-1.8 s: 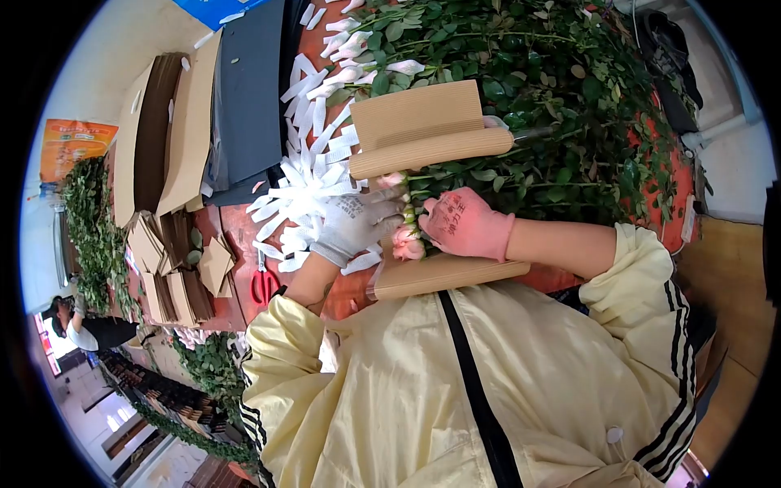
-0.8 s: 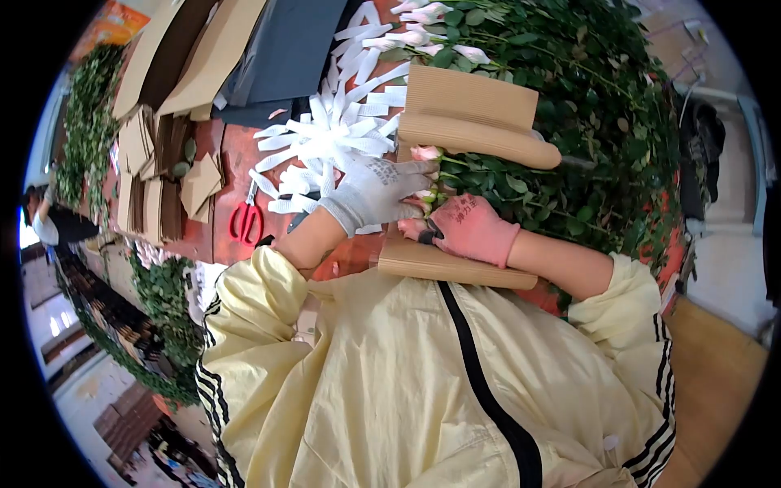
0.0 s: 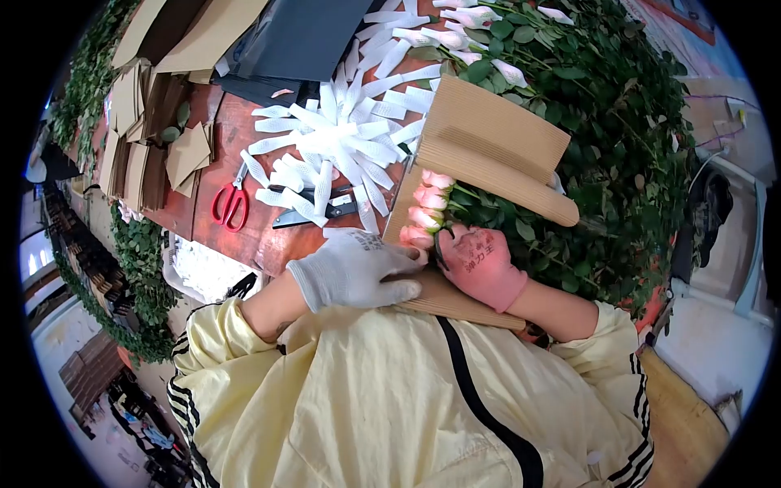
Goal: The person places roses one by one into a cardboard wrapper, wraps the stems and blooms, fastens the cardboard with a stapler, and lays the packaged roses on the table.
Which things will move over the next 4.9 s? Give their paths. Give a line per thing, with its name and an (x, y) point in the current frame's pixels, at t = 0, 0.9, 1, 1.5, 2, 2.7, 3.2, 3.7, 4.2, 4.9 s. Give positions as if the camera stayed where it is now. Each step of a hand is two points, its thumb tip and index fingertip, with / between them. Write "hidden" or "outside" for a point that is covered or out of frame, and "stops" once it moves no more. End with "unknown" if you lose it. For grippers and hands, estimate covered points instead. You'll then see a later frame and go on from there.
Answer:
corrugated cardboard wrapper: (470, 220) (470, 220) (475, 205) (488, 291) (466, 242) (468, 243) (469, 241) (462, 250) (458, 266) (468, 225)
small cardboard divider: (188, 154) (188, 154) (188, 154) (188, 154) (188, 154) (185, 148) (184, 150) (420, 245) (527, 283) (438, 225)
left hand: (413, 290)/(413, 266) (420, 154)/(412, 131) (434, 117)/(418, 80) (408, 293)/(423, 243) (345, 307)/(377, 266) (190, 177)/(173, 119) (186, 161)/(157, 110) (426, 270)/(435, 243) (422, 330)/(446, 292) (421, 314)/(414, 291)
right hand: (448, 257)/(453, 248) (561, 164)/(579, 133) (549, 144)/(557, 115) (603, 423)/(583, 385) (422, 269)/(409, 228) (424, 270)/(416, 232) (425, 267)/(423, 228) (427, 277)/(422, 216) (556, 310)/(542, 256) (475, 231)/(487, 224)

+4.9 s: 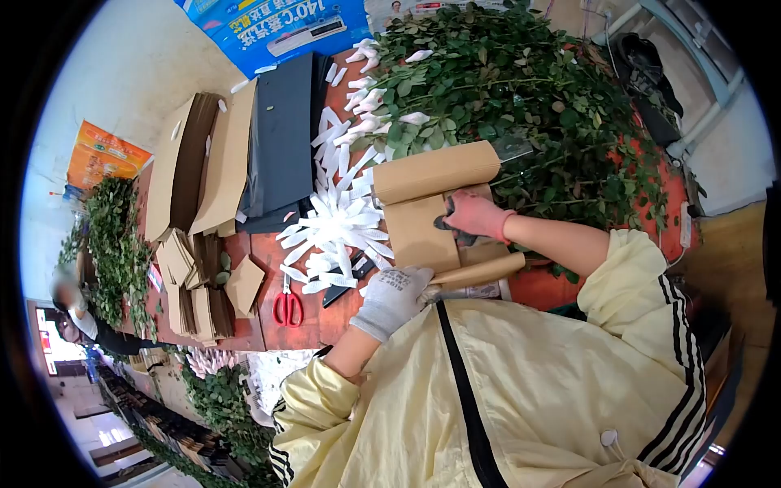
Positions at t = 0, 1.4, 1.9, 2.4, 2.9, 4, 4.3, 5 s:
bunch of pink roses: (367, 98) (369, 98) (384, 60) (402, 57) (415, 91) hidden hidden (434, 208)
left hand: (435, 291)/(425, 281) (398, 240)/(407, 229) (361, 98)/(357, 80) (395, 87)/(395, 66) (358, 55)/(392, 44) (385, 94)/(380, 78) (405, 128)/(401, 103) (437, 297)/(426, 273)
right hand: (446, 223)/(455, 216) (400, 85)/(398, 79) (420, 52)/(415, 32) (445, 59)/(439, 28) (456, 92)/(446, 64) unknown

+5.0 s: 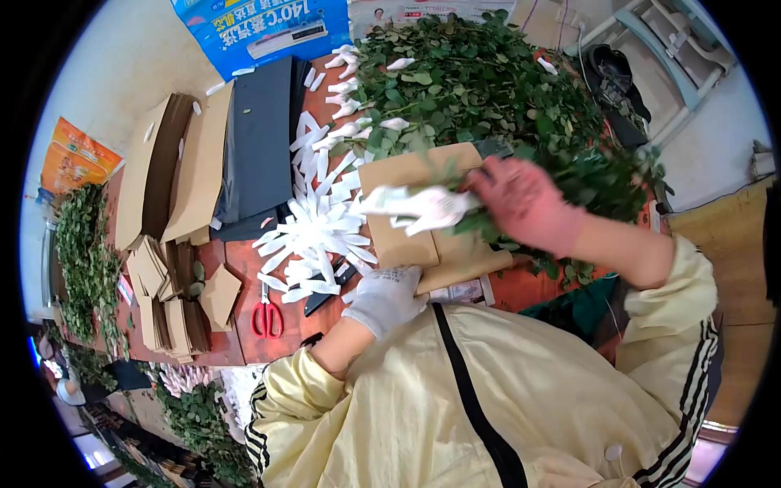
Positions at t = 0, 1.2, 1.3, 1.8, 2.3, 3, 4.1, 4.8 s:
bunch of pink roses: (427, 207) (401, 233) (398, 225) (400, 228) (398, 225) (411, 223) (408, 227) (404, 224)
left hand: (429, 297)/(415, 275) (401, 272)/(389, 271) (401, 272)/(389, 271) (388, 247)/(383, 240) (416, 265)/(419, 235) (417, 256)/(419, 226) (379, 247)/(383, 237) (408, 256)/(400, 229)
right hand: (490, 197)/(475, 177) (459, 240)/(440, 204) (461, 234)/(440, 194) (463, 234)/(452, 210) (458, 228)/(445, 204) (630, 91)/(617, 51) (451, 230)/(444, 209) (443, 240)/(432, 225)

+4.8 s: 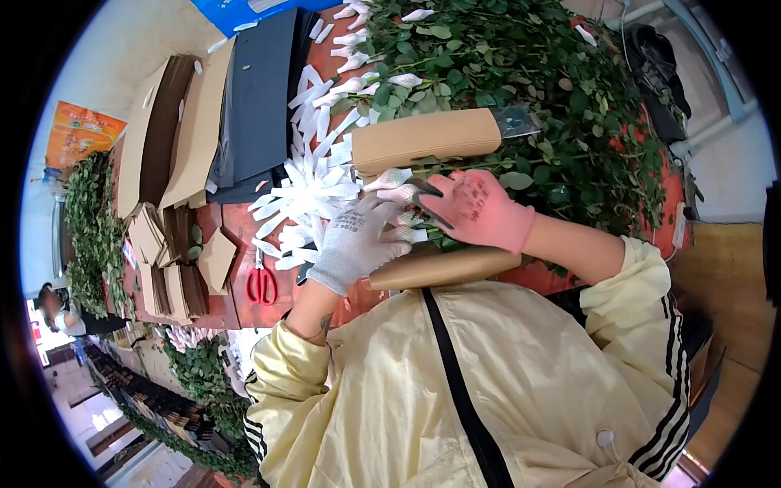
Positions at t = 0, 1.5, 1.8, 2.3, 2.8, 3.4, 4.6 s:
left hand: (401, 239)/(395, 206) (383, 223)/(380, 227) (382, 231)/(382, 220) (385, 233)/(393, 215) (396, 231)/(385, 228) (388, 235)/(379, 230) (431, 283)/(417, 251)
right hand: (443, 224)/(432, 204) (445, 240)/(440, 223) (444, 237)/(443, 232) (437, 248)/(429, 231) stops

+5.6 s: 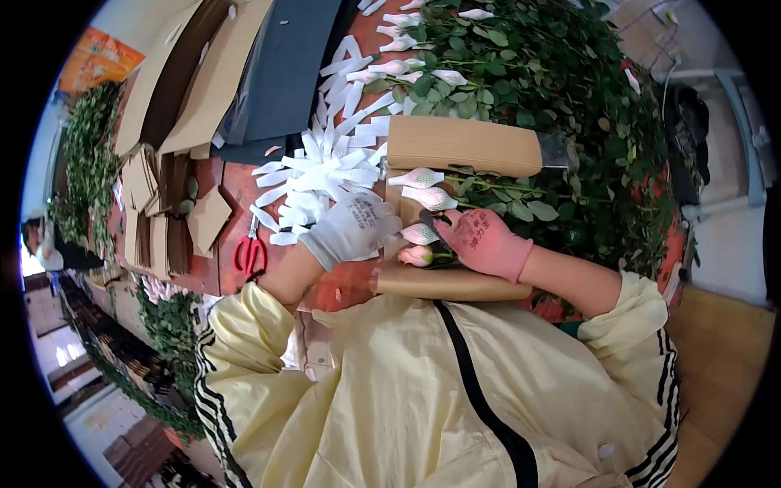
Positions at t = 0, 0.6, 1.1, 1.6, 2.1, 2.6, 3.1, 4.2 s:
white mesh bud sleeve: (430, 198) (430, 198) (422, 212) (423, 215) (419, 215) hidden hidden hidden
left hand: (381, 240)/(393, 225) (435, 282)/(425, 242) (444, 292)/(424, 253) (394, 217)/(396, 204) (378, 221)/(386, 212) (314, 207)/(310, 175) (450, 292)/(434, 252) (446, 267)/(425, 235)
right hand: (455, 238)/(443, 223) (460, 243)/(444, 224) (455, 230)/(451, 201) (461, 227)/(450, 212) (461, 226)/(448, 206) (459, 225)/(448, 207) (454, 225)/(446, 202) (459, 212)/(450, 187)

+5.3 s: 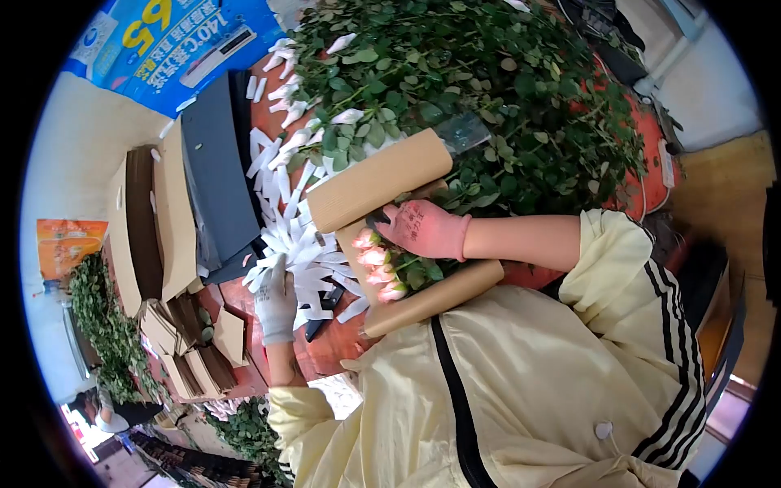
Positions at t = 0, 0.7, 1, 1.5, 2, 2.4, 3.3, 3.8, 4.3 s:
long-stemmed pink rose: hidden hidden hidden hidden (285, 63) hidden (334, 258) (488, 196) hidden
white mesh bud sleeve: hidden hidden hidden hidden (280, 65) (283, 89) (329, 262) hidden hidden
left hand: (292, 272)/(288, 257) (369, 262)/(370, 239) (374, 257)/(373, 236) (373, 256)/(370, 237) (375, 261)/(368, 239) (357, 273)/(335, 226) (284, 311)/(296, 245) (288, 273)/(260, 252) (386, 289)/(367, 255)
right hand: (402, 232)/(386, 222) (311, 124)/(299, 117) (311, 125)/(310, 119) (326, 70)/(324, 71) (347, 36)/(335, 32) unknown

